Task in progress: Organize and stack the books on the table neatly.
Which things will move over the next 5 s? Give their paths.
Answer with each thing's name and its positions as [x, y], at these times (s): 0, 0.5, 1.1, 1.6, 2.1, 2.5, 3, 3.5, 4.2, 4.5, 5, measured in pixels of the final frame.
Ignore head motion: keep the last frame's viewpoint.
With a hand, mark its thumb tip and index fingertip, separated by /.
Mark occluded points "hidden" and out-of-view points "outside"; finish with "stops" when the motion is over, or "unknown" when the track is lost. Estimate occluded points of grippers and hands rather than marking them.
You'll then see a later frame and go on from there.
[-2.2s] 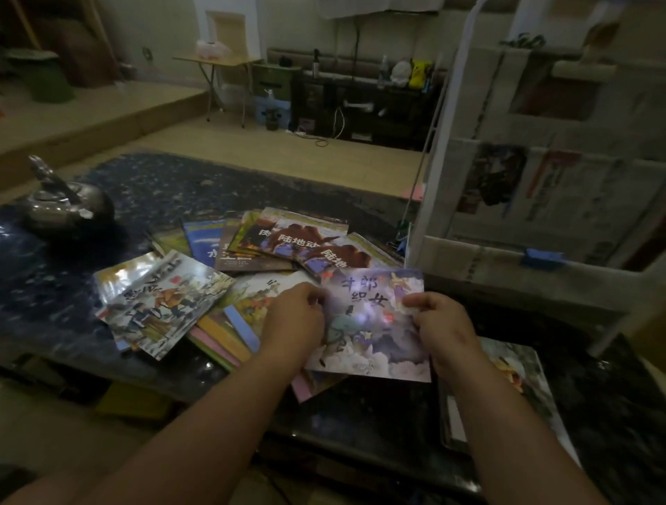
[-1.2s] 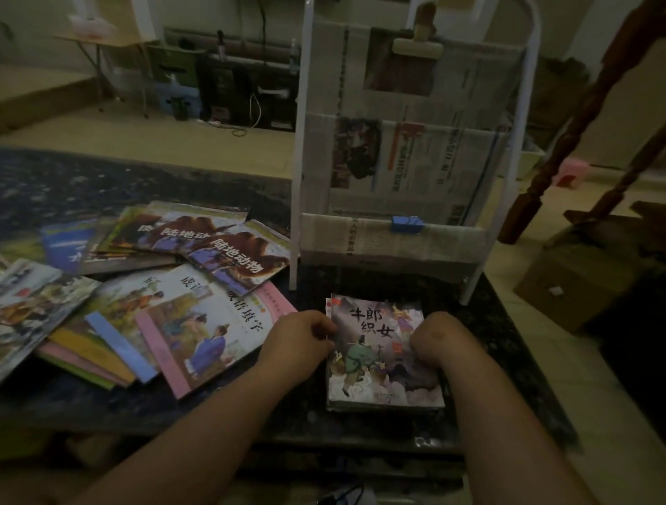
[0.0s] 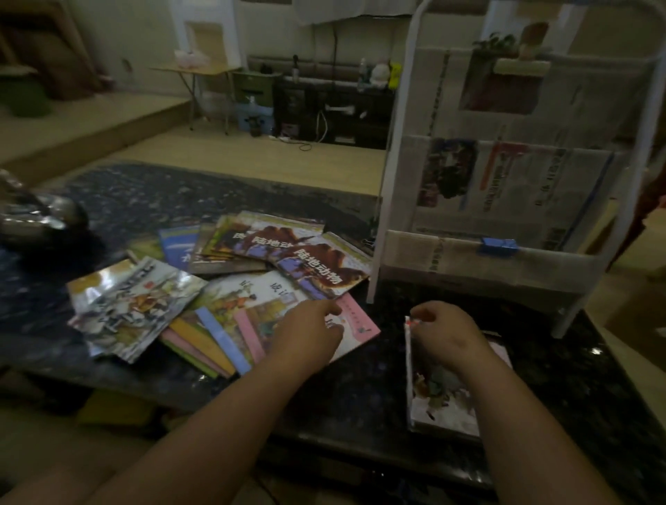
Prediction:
white picture book with two figures (愚公移山): [140, 307] [140, 307] [135, 310] [136, 308] [252, 282] [300, 307] [333, 321] [446, 353] [465, 382] [461, 382] [492, 391]
stack of thin picture books: [442, 430] [442, 430] [442, 430] [442, 430] [442, 430] [442, 430] [442, 430] [442, 430] [442, 430] [473, 441] [509, 454]
left hand: [340, 320]/[339, 303] [240, 291]/[225, 267] [213, 298]/[177, 269] [167, 279]/[173, 280] [249, 281]/[258, 265] [305, 325]/[312, 311] [283, 303]/[289, 302] [397, 339]/[395, 325] [427, 353]/[423, 336] [425, 357]/[434, 339] [457, 383]/[453, 346]
right hand: [408, 323]/[408, 312] [334, 302]/[333, 295] [321, 305]/[324, 295] [323, 302]/[325, 292] [335, 280]/[335, 271] [341, 299]/[333, 293] [384, 314]/[372, 297] [492, 345]/[486, 332] [503, 379]/[509, 354] [492, 379]/[493, 346] [526, 374]/[528, 354]

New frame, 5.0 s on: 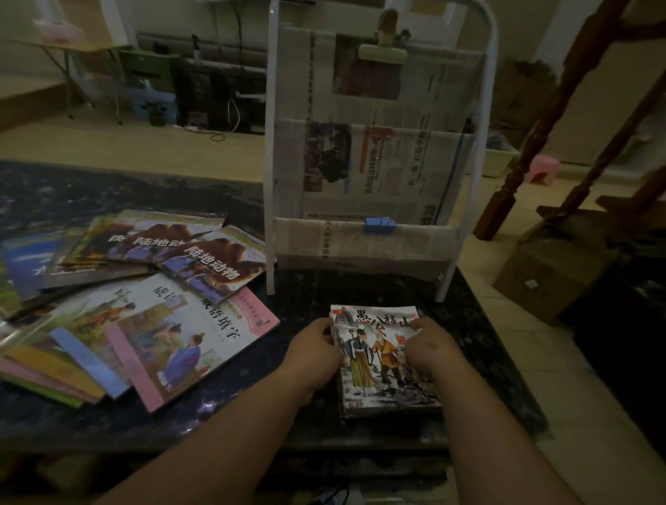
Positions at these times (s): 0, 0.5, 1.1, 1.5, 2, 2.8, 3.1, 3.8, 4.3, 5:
white picture book with two figures (愚公移山): [383, 358] [431, 359] [426, 359] [450, 356] stops
stack of thin picture books: [387, 412] [447, 410] [427, 407] [323, 353] stops
pink idiom crossword book (成语填字): [189, 342] [189, 342] [189, 342] [189, 342] [185, 348] [279, 372] [308, 372] [299, 370] stops
blue idiom story book (成语故事): [109, 328] [109, 328] [109, 328] [109, 328] [109, 328] [109, 328] [109, 328] [109, 328] [140, 325] [187, 335]
left hand: [348, 358]/[345, 323] [402, 356]/[398, 323] [360, 344]/[355, 316] [239, 324]/[237, 296] [165, 320]/[161, 300] [241, 378]/[243, 351] [276, 378]/[279, 354] [235, 334]/[233, 313] [176, 348]/[172, 323] [214, 342]/[198, 340]
right hand: [408, 337]/[412, 319] [460, 337]/[462, 326] [428, 317]/[428, 296] [312, 302]/[309, 290] [227, 329]/[239, 312] [300, 352]/[316, 329] [331, 359]/[343, 337] [286, 334]/[291, 309] [226, 326]/[229, 311] [237, 320]/[221, 313]

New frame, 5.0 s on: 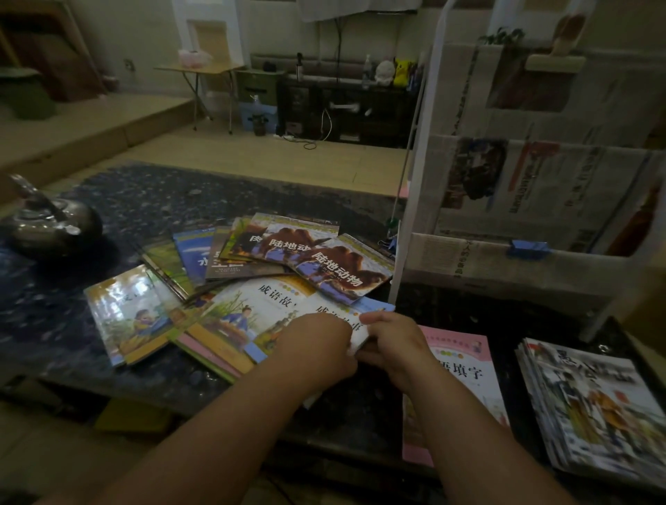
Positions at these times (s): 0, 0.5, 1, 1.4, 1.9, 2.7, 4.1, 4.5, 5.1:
blue idiom story book (成语故事): [331, 338] [362, 369] [437, 383] [470, 401] [475, 405] [465, 407] stops
yellow idiom story book (成语故事): [250, 321] [250, 321] [250, 321] [250, 321] [250, 321] [250, 321] [321, 340] [374, 363] [472, 394]
left hand: [356, 350]/[339, 345] [324, 320]/[326, 317] [377, 360]/[382, 347] [400, 375]/[405, 355] [393, 373]/[408, 363] [385, 353]/[382, 338] [358, 348]/[341, 343] [335, 333]/[338, 317] [399, 379]/[409, 361]
right hand: [370, 330]/[356, 321] [403, 334]/[386, 323] [467, 342]/[459, 337] [478, 358]/[482, 356] [480, 371]/[487, 359] [464, 355]/[468, 338] [366, 323]/[361, 324] [418, 343]/[408, 321] [473, 356]/[480, 357]

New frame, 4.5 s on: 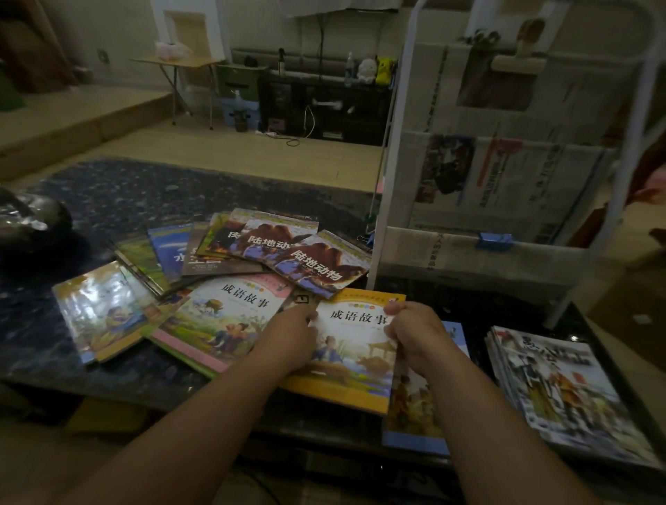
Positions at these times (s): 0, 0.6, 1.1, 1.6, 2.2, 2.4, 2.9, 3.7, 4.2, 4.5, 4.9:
yellow idiom story book (成语故事): [343, 350] [428, 374] [439, 382] [445, 383] [430, 378] stops
pink idiom story book (成语故事): [221, 318] [221, 318] [221, 318] [221, 318] [221, 318] [221, 318] [221, 313] [251, 326] [316, 351] [338, 354] [403, 365]
left hand: [311, 325]/[315, 310] [374, 368]/[383, 350] [378, 370]/[390, 357] [380, 372]/[394, 362] [339, 330]/[332, 310] [301, 325]/[293, 298] [260, 322]/[257, 319] [297, 323]/[290, 319] [343, 349]/[337, 338] [298, 324]/[306, 319] [354, 354]/[358, 341]
right hand: [391, 332]/[382, 312] [444, 343]/[451, 345] [451, 355]/[459, 345] [444, 366]/[450, 359] [400, 331]/[414, 320] [365, 318]/[375, 308] [338, 323]/[341, 312] [342, 312]/[340, 307] [356, 322]/[342, 316] [379, 316]/[365, 314] [432, 317]/[420, 320]

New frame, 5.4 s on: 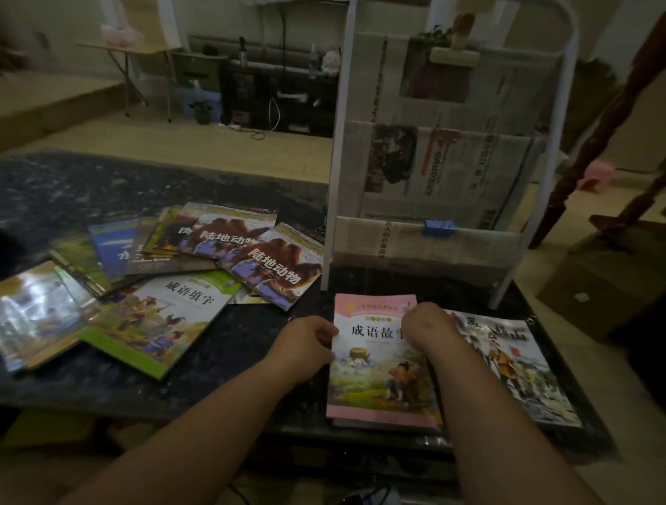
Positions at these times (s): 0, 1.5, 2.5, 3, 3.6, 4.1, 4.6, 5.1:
green idiom crossword book (成语填字): [161, 318] [161, 318] [156, 314] [197, 325] [261, 337] [326, 350] [373, 352] [381, 358]
left hand: [330, 356]/[336, 333] [242, 322]/[237, 302] [207, 319]/[203, 315] [247, 325]/[237, 321] [275, 315]/[278, 313] [285, 332]/[290, 324] [326, 342]/[327, 328] [341, 356]/[335, 329]
right hand: [414, 317]/[414, 319] [332, 299]/[331, 292] [297, 304]/[300, 300] [292, 304]/[288, 292] [306, 314]/[298, 304] [368, 308]/[358, 305] [409, 311]/[404, 311] [405, 332]/[408, 323]

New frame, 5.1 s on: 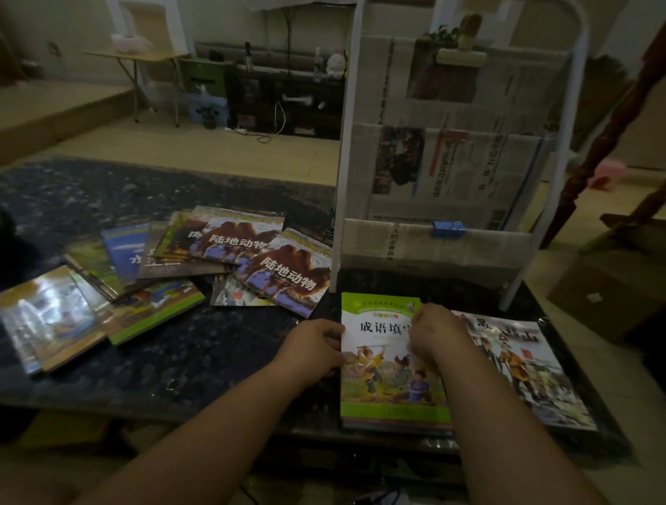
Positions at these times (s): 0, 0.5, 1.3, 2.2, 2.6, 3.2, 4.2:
green idiom story book (成语故事): [148, 306] [148, 306] [139, 312] [144, 305] [178, 313] [246, 331] [262, 308]
left hand: [351, 358]/[344, 331] [348, 362]/[342, 324] [212, 310]/[207, 288] [167, 297]/[162, 297] [228, 316]/[219, 323] [214, 304]/[201, 313] [195, 253]/[201, 261]
right hand: [414, 334]/[417, 325] [414, 333]/[418, 326] [300, 304]/[304, 289] [257, 303]/[258, 293] [268, 279]/[255, 285] [286, 326]/[261, 305] [303, 322]/[296, 317]

